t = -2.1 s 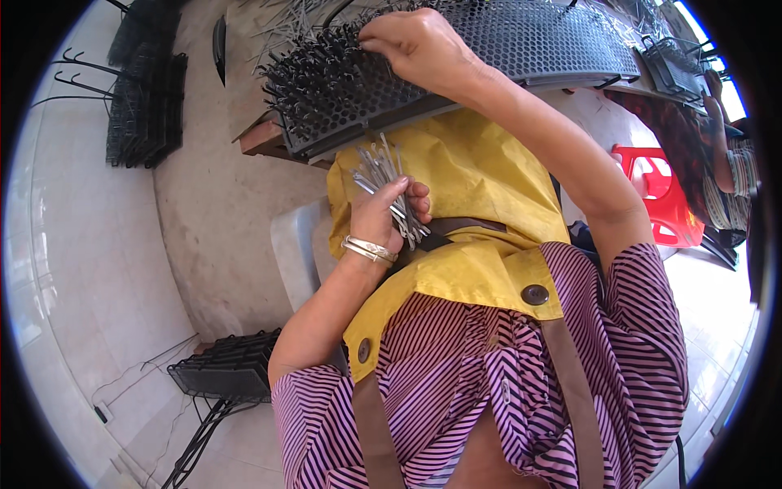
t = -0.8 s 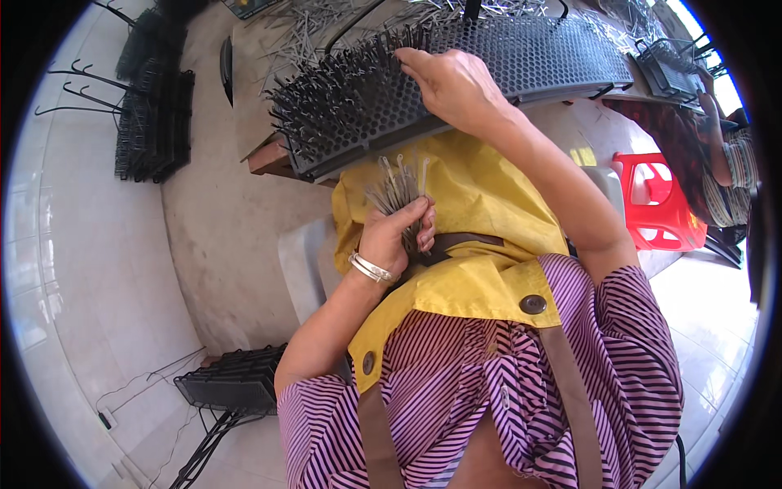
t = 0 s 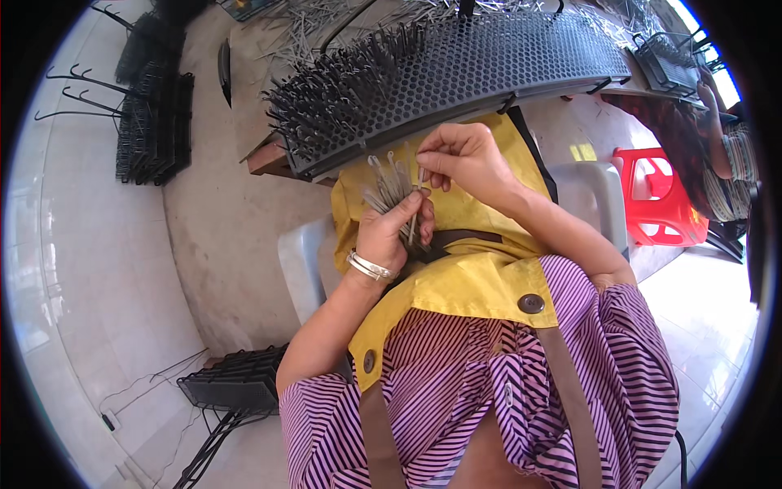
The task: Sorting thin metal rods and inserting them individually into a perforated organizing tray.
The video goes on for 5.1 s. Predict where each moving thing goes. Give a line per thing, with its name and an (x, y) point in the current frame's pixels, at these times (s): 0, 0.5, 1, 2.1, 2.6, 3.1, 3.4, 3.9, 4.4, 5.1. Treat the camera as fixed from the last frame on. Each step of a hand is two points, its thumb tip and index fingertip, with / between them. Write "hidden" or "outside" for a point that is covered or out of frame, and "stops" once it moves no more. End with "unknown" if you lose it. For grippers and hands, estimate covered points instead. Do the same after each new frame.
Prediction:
thin metal rod: (418, 193) (443, 50) (387, 68) (395, 62) (386, 73) (389, 77) hidden hidden hidden hidden
thin metal rod: hidden hidden hidden hidden hidden hidden hidden (426, 145) (387, 64) (356, 89)
right hand: (419, 161)/(420, 161) (454, 41)/(454, 33) (398, 58)/(393, 51) (399, 52)/(400, 45) (389, 63)/(392, 59) (394, 73)/(397, 71) (401, 100)/(405, 78) (436, 107)/(434, 107) (390, 56)/(390, 47) (368, 78)/(363, 73)

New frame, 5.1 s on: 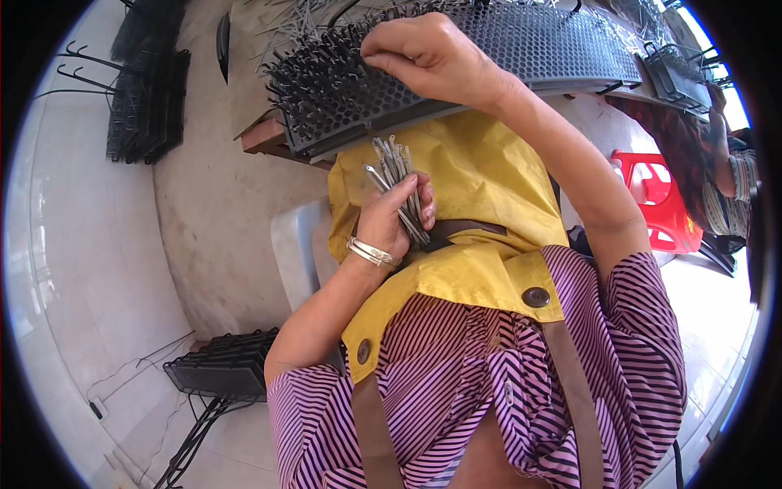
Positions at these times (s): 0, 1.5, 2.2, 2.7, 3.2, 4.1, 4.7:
bundle of thin metal rods: (398, 188) (379, 194) (391, 193) (388, 192) (392, 194) stops
thin metal rod: hidden hidden (423, 187) (431, 174) (451, 52) (369, 63) (362, 59)
left hand: (409, 176)/(424, 179) (394, 186)/(401, 185) (418, 183)/(421, 179) (401, 174)/(408, 177) (400, 175)/(408, 181) stops
right hand: (379, 57)/(374, 51) (389, 164)/(388, 156) (418, 168)/(418, 162) (445, 126)/(445, 131) (462, 32)/(454, 33) (381, 45)/(386, 38) (374, 55)/(371, 43)

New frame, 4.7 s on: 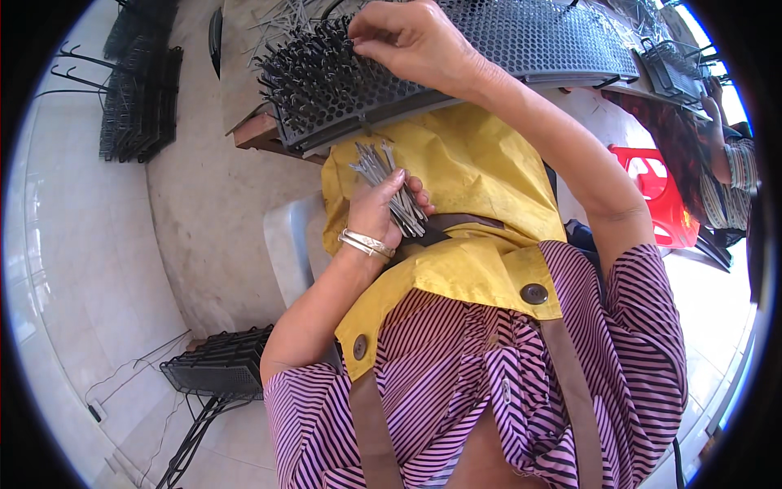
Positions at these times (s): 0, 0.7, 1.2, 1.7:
thin metal rod: hidden (414, 174) (428, 161) (431, 57)
left hand: (399, 169)/(408, 178) (417, 175)/(425, 173) (400, 169)/(410, 173) (399, 169)/(413, 179)
right hand: (367, 46)/(364, 34) (414, 158)/(411, 157) (437, 131)/(436, 140) (471, 29)/(461, 33)

